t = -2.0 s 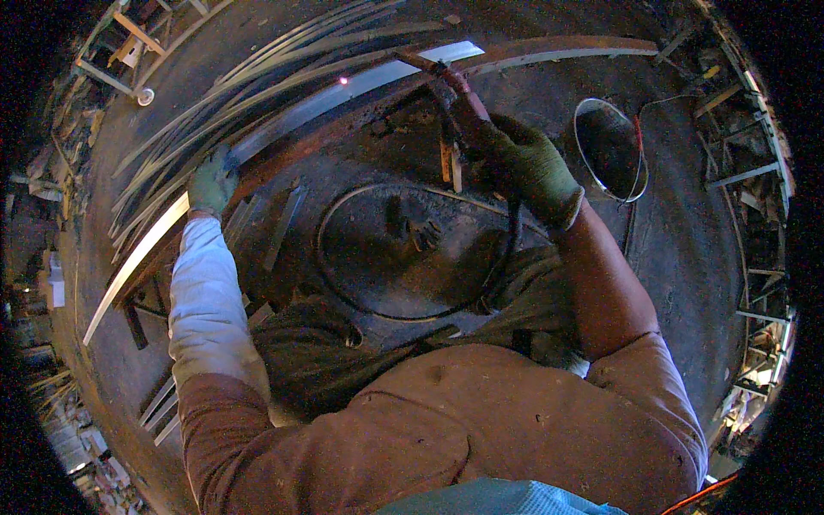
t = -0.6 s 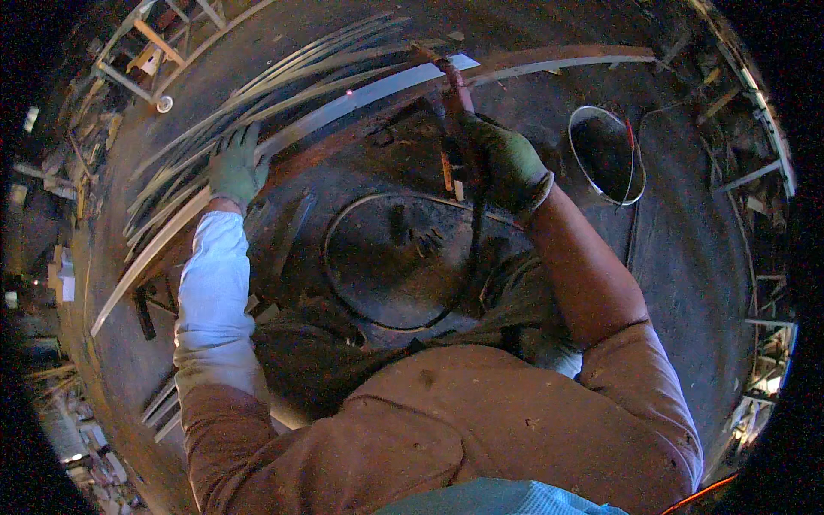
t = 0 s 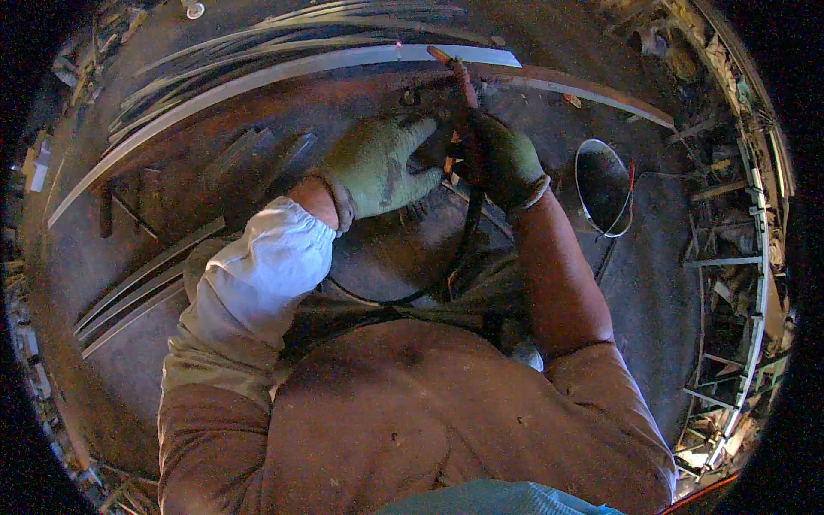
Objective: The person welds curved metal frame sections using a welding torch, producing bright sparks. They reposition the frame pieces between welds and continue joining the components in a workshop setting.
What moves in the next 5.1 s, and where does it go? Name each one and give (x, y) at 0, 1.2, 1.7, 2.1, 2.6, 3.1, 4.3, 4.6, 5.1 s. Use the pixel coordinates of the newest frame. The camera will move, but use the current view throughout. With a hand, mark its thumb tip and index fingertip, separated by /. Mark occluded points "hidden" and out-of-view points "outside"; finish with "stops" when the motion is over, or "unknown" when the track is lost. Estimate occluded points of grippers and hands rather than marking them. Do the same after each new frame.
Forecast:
welding torch with red handle: (467, 106) (428, 70) (427, 73) stops
left hand: (432, 175)/(433, 122) (439, 126)/(422, 58) (433, 128)/(421, 67) (437, 127)/(422, 75) (439, 124)/(424, 73) (436, 130)/(421, 74) stops
right hand: (463, 130)/(452, 123) (432, 96)/(429, 100) (430, 100)/(426, 95) (431, 95)/(427, 98) (429, 93)/(424, 91) (432, 95)/(428, 96) stops

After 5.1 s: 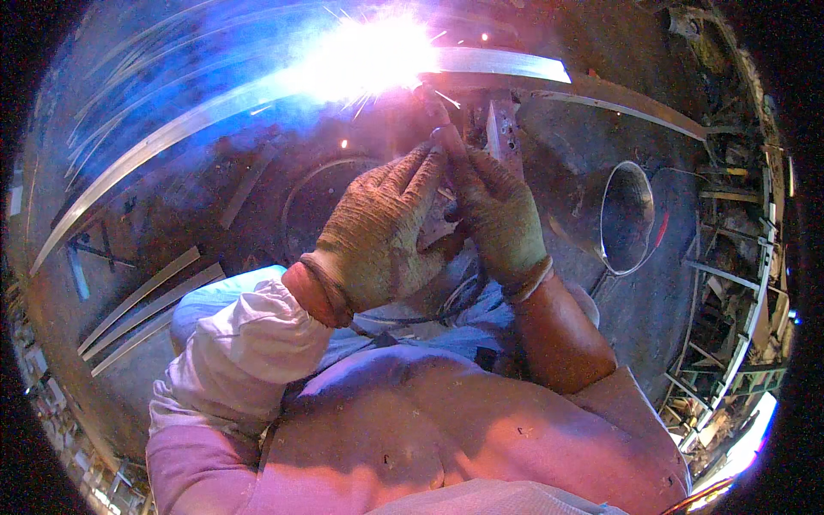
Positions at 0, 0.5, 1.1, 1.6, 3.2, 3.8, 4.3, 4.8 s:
welding torch with red handle: (448, 134) (446, 135) (445, 137) (448, 138) (464, 129) (473, 121) stops
long curved silver metal frame section: (286, 84) (286, 84) (286, 84) (286, 84) (264, 87) (273, 89) stops
left hand: (455, 237)/(447, 148) (449, 237)/(443, 146) (455, 238)/(445, 147) (448, 241)/(443, 146) (251, 113)/(238, 64) (243, 99)/(235, 81) (239, 105)/(239, 77) (235, 114)/(244, 69)
right hand: (456, 165)/(442, 154) (450, 170)/(440, 142) (446, 170)/(437, 156) (447, 169)/(439, 158) (462, 163)/(457, 140) (480, 144)/(469, 137) (471, 154)/(464, 126) (478, 160)/(467, 152)

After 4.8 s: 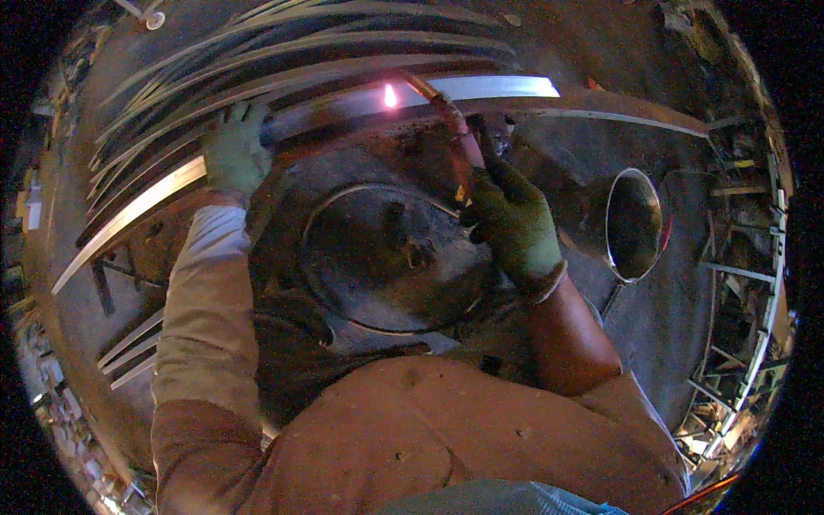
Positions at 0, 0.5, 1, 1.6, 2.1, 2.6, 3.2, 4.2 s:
welding torch with red handle: (465, 149) (464, 154) (456, 156) (453, 158) (444, 156) (444, 156) (448, 162) (444, 149)
long curved silver metal frame section: (288, 122) (285, 126) (286, 122) (281, 123) (274, 124) (278, 124) (285, 122) (253, 133)
left hand: (256, 145)/(261, 104) (264, 147)/(265, 106) (264, 147)/(264, 108) (263, 140)/(256, 106) (262, 134)/(258, 99) (263, 139)/(265, 101) (267, 139)/(269, 101) (429, 220)/(408, 151)
right hand: (472, 182)/(464, 174) (474, 181)/(465, 175) (460, 187)/(457, 175) (456, 183)/(452, 174) (449, 182)/(447, 169) (448, 180)/(446, 170) (453, 184)/(449, 175) (459, 178)/(454, 168)

